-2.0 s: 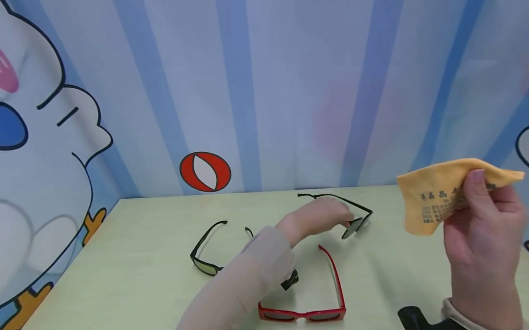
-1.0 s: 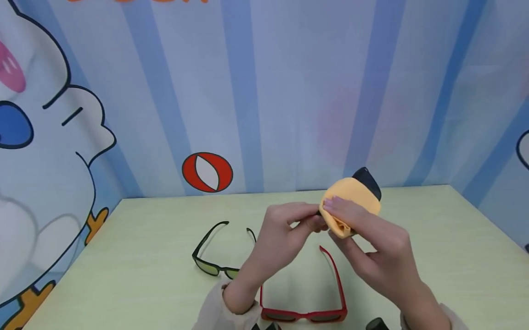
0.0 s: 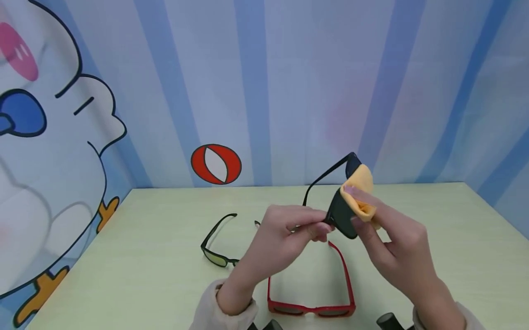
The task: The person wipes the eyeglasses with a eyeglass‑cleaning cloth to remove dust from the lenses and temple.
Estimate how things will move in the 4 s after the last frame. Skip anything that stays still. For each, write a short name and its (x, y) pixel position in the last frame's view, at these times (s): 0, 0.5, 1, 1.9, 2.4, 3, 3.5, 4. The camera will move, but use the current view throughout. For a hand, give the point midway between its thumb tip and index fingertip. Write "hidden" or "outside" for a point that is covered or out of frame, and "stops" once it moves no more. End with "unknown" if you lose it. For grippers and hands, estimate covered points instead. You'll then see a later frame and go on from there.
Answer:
black sunglasses with dark gray lenses: (347, 194) (343, 195) (337, 185) (327, 182) (348, 203) (334, 185) (333, 188) (348, 203)
yellow cleaning cloth: (360, 194) (345, 204) (339, 206) (350, 203) (361, 197) (342, 210) (357, 201) (364, 197)
left hand: (326, 224) (332, 225) (324, 210) (311, 206) (333, 232) (325, 215) (314, 217) (331, 233)
right hand: (343, 203) (332, 215) (330, 220) (341, 212) (348, 206) (338, 226) (349, 216) (353, 210)

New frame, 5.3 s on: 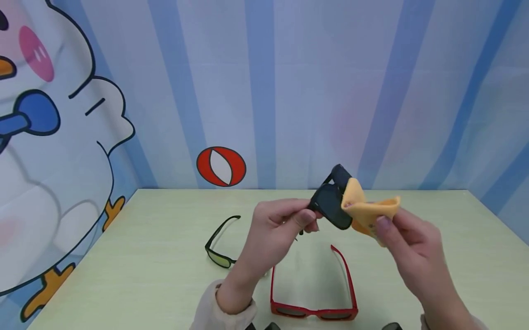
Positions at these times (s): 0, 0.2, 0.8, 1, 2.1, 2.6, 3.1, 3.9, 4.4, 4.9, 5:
black sunglasses with dark gray lenses: (336, 193) (338, 196) (344, 202) (340, 198) (358, 217) (350, 214) (336, 206) (351, 220) (357, 228) (349, 220) (347, 215)
yellow cleaning cloth: (366, 208) (386, 214) (371, 208) (366, 203) (386, 204) (376, 202) (370, 209) (383, 208) (377, 206) (381, 208) (382, 207)
left hand: (316, 213) (318, 215) (324, 220) (321, 215) (327, 238) (322, 229) (310, 219) (313, 235) (324, 238) (311, 229) (309, 226)
right hand: (363, 208) (386, 193) (359, 198) (354, 200) (374, 193) (366, 201) (358, 203) (371, 196) (366, 204) (369, 199) (369, 198)

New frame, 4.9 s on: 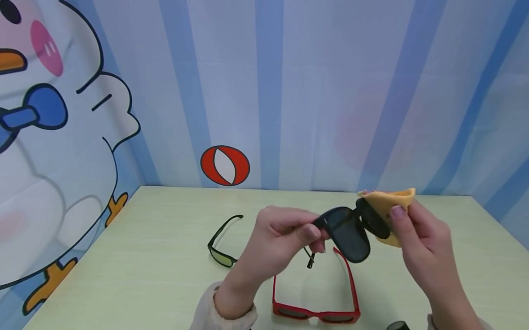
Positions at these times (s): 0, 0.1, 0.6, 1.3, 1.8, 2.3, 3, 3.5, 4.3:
black sunglasses with dark gray lenses: (357, 221) (355, 216) (341, 206) (356, 217) (355, 218) (345, 209) (348, 212) (351, 215) (338, 214)
yellow cleaning cloth: (388, 210) (389, 209) (386, 215) (387, 213) (386, 211) (381, 215) (380, 220) (377, 219) (375, 225)
left hand: (319, 229) (316, 226) (305, 215) (329, 231) (326, 232) (314, 222) (320, 227) (325, 228) (316, 207)
right hand: (375, 201) (375, 200) (375, 200) (377, 206) (374, 199) (370, 201) (358, 207) (363, 212) (361, 213)

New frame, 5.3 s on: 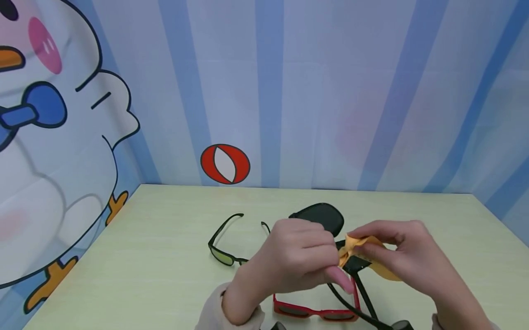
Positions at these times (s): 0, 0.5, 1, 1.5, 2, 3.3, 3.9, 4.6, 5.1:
black sunglasses with dark gray lenses: (337, 243) (329, 261) (329, 279) (334, 295) (330, 295) (334, 291) (334, 307) (328, 290) (331, 307)
yellow cleaning cloth: (364, 254) (361, 266) (350, 280) (343, 267) (328, 274) (330, 273) (328, 281) (336, 271) (327, 283)
left hand: (334, 273) (307, 246) (299, 218) (306, 213) (302, 210) (300, 210) (312, 217) (300, 204) (308, 211)
right hand: (346, 237) (342, 249) (336, 263) (330, 248) (314, 259) (320, 261) (313, 266) (323, 260) (312, 268)

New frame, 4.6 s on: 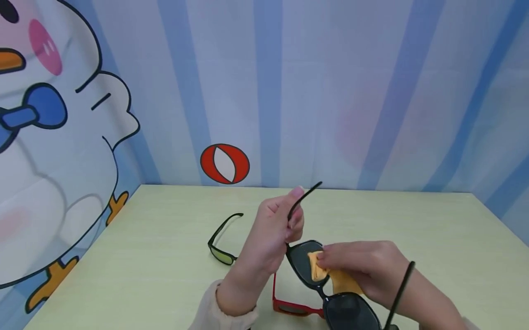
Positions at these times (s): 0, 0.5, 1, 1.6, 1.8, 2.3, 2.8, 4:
black sunglasses with dark gray lenses: (323, 291) (326, 308) (319, 288) (338, 281) (337, 293) (317, 305) (317, 278) (274, 257)
yellow cleaning cloth: (331, 271) (322, 283) (315, 282) (320, 261) (317, 270) (312, 288) (306, 277) (307, 273)
left hand: (296, 205) (305, 211) (292, 203) (302, 211) (306, 214) (304, 210) (286, 202) (241, 181)
right hand: (319, 260) (308, 268) (310, 269) (313, 253) (309, 257) (303, 276) (308, 270) (315, 280)

